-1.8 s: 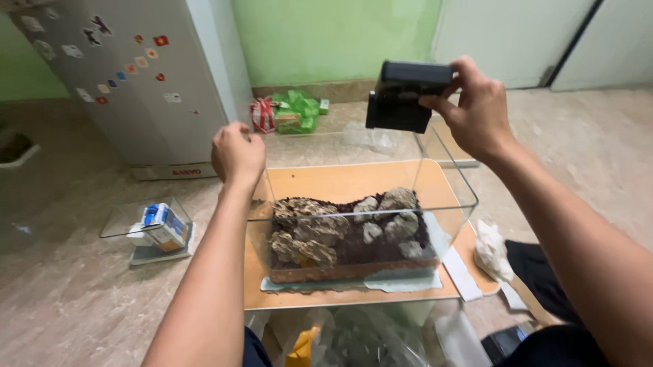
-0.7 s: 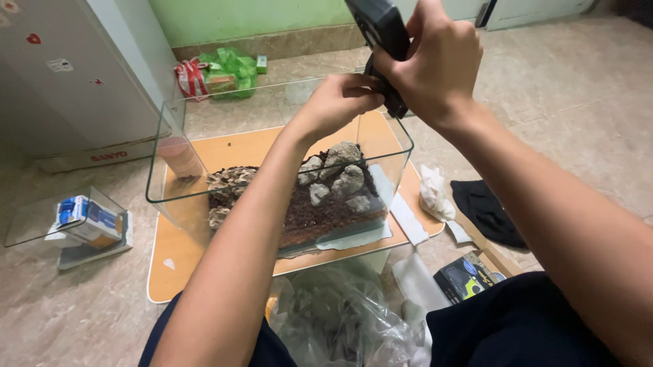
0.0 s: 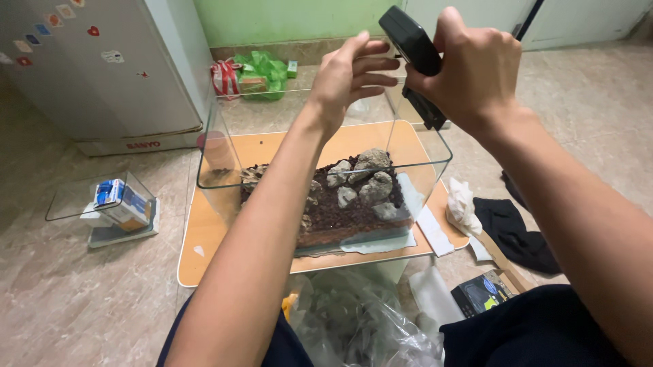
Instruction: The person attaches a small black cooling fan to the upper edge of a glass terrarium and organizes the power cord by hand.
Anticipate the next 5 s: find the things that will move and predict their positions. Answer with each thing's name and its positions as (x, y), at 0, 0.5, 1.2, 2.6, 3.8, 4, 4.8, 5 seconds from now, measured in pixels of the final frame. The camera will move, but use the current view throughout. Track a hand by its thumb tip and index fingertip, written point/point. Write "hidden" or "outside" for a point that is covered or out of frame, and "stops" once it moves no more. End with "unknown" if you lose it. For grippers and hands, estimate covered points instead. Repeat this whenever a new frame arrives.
small black clip-on cooling fan: (416, 56) (419, 58) (401, 81) (366, 49) (373, 66) (380, 80) (382, 64) (379, 66)
left hand: (365, 32)/(393, 47) (383, 24)/(405, 46) (381, 58)/(370, 74) (358, 66)/(347, 15) (353, 76)/(357, 64) (356, 95)/(360, 76) (371, 84)/(371, 70) (372, 82)/(370, 68)
right hand: (410, 59)/(447, 47) (415, 61)/(446, 51) (398, 112)/(422, 78) (387, 59)/(371, 39) (379, 86)/(376, 74) (384, 94)/(375, 72) (417, 96)/(403, 91) (394, 105)/(385, 98)

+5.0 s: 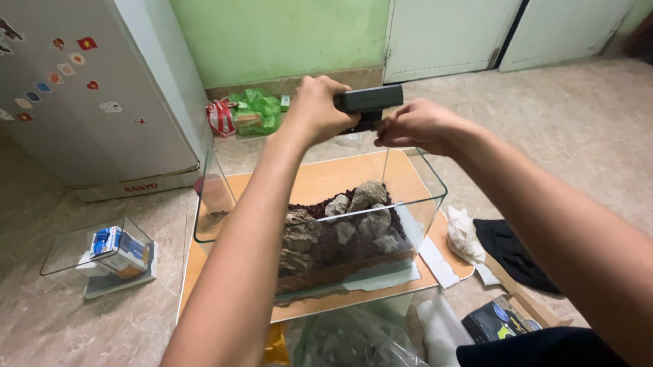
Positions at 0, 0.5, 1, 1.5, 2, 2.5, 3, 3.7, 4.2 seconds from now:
left hand: (362, 119)/(359, 106) (365, 111)/(348, 97) (367, 109)/(348, 108) (362, 120)/(347, 109) (362, 119)/(348, 108) stops
right hand: (385, 139)/(376, 133) (364, 145)/(362, 141) (364, 140)/(367, 130) (359, 139)/(361, 130) (358, 137)/(355, 134) (364, 140)/(367, 144) (356, 131)/(361, 142) (364, 136)/(368, 144) (359, 154)/(364, 145)

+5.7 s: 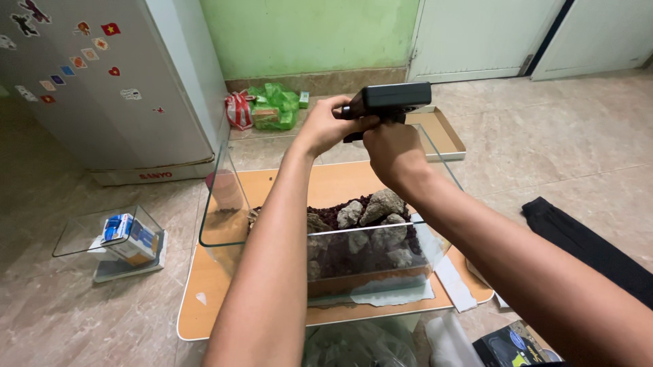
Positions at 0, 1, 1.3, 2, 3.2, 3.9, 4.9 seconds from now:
right hand: (384, 148)/(380, 140) (388, 153)/(385, 141) (386, 150)/(384, 145) (388, 153)/(385, 133) (386, 147)/(383, 132) (377, 146)/(377, 141) (371, 131)/(384, 146)

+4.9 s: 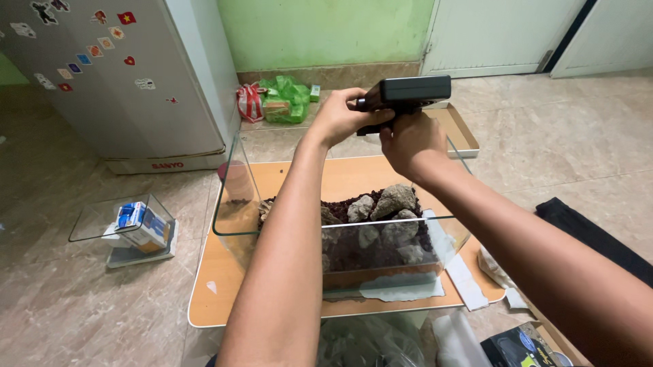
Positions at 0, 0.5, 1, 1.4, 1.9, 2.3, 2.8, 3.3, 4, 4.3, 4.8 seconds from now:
right hand: (387, 126)/(399, 141) (390, 128)/(399, 138) (387, 129)/(382, 143) (396, 142)/(395, 139) (395, 138)/(403, 149) (385, 140)/(400, 140) (390, 134)/(402, 138) (390, 136)/(400, 145) (385, 126)/(398, 137) (381, 134)/(400, 135) (390, 137)/(396, 143)

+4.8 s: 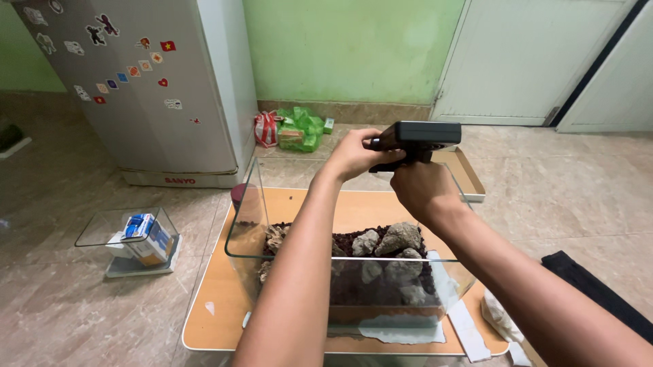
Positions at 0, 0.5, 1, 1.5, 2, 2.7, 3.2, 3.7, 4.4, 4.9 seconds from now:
small black clip-on cooling fan: (420, 138) (418, 138) (417, 138) (424, 139) (422, 139) (420, 143) (425, 145) (425, 145) (425, 150) (417, 158)
left hand: (408, 156)/(399, 141) (408, 155)/(399, 142) (407, 156)/(398, 142) (412, 154)/(402, 141) (409, 154)/(401, 142) (405, 156)/(397, 143) (406, 159)/(400, 144) (407, 160)/(402, 144) (397, 164)/(398, 146) (381, 172)/(377, 151)
right hand: (402, 176)/(408, 182) (398, 171)/(406, 181) (401, 176)/(407, 188) (407, 174)/(415, 182) (406, 175)/(411, 178) (401, 170)/(409, 185) (406, 174)/(405, 185) (410, 176)/(411, 179) (397, 172)/(411, 182) (419, 205)/(417, 199)

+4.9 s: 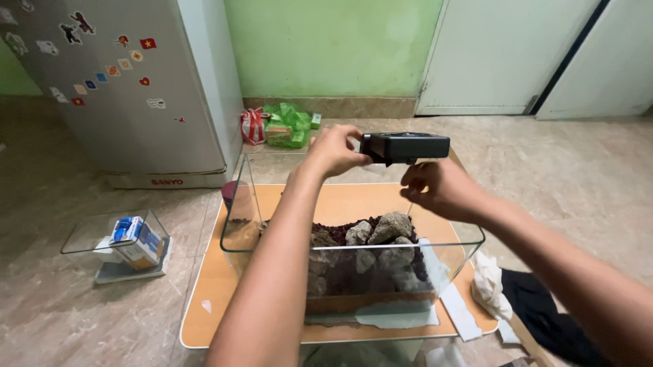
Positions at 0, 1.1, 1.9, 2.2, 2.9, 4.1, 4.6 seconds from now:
small black clip-on cooling fan: (405, 147) (410, 135) (419, 147) (424, 138) (422, 138) (425, 137) (433, 142)
left hand: (371, 162)/(366, 141) (384, 146)/(391, 116) (380, 150)/(382, 141) (385, 147)/(386, 142) (382, 146)/(386, 140) (384, 143)/(388, 134) (391, 146)/(395, 137)
right hand: (409, 193)/(407, 187) (435, 144)/(434, 114) (415, 193)/(415, 189) (418, 173)/(424, 176) (401, 160)/(404, 172) (407, 155)/(397, 161) (411, 157)/(414, 172)

